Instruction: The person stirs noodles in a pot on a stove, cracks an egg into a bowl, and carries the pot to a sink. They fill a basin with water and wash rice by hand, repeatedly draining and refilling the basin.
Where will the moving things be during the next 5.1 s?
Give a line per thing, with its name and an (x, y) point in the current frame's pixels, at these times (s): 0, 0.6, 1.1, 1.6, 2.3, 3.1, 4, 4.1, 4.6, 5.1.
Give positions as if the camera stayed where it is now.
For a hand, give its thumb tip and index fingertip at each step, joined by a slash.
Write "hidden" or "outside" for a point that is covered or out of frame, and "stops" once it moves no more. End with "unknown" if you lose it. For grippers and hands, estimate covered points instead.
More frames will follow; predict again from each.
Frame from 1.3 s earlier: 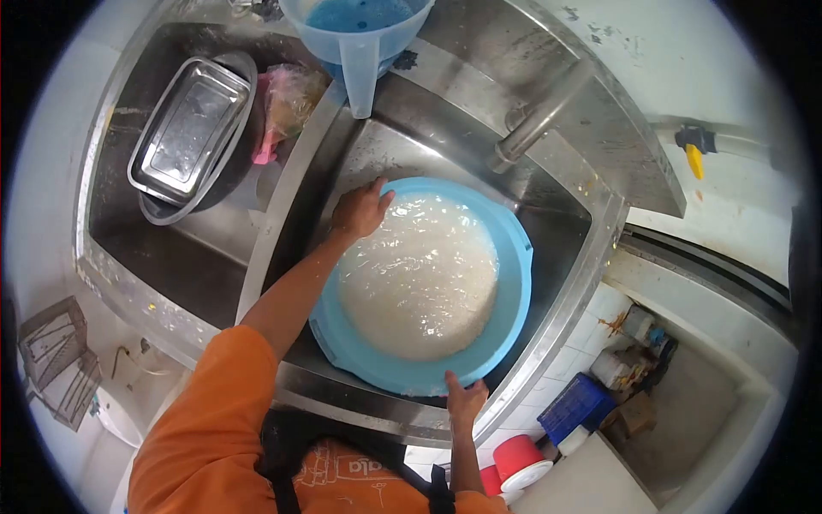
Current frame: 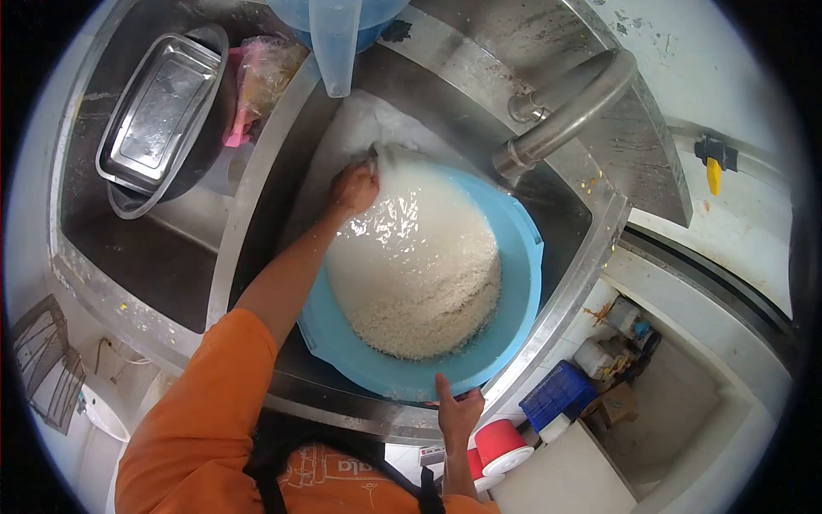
left hand: (378, 171)/(369, 170) (382, 167)/(383, 148) (383, 163)/(380, 143) (384, 162)/(381, 145) (383, 160)/(381, 148) (389, 159)/(384, 149) stops
right hand: (441, 377)/(451, 378) (432, 379)/(448, 376) (433, 377)/(446, 374) (430, 377)/(443, 374) (428, 377)/(441, 373) (424, 380)/(439, 376) stops

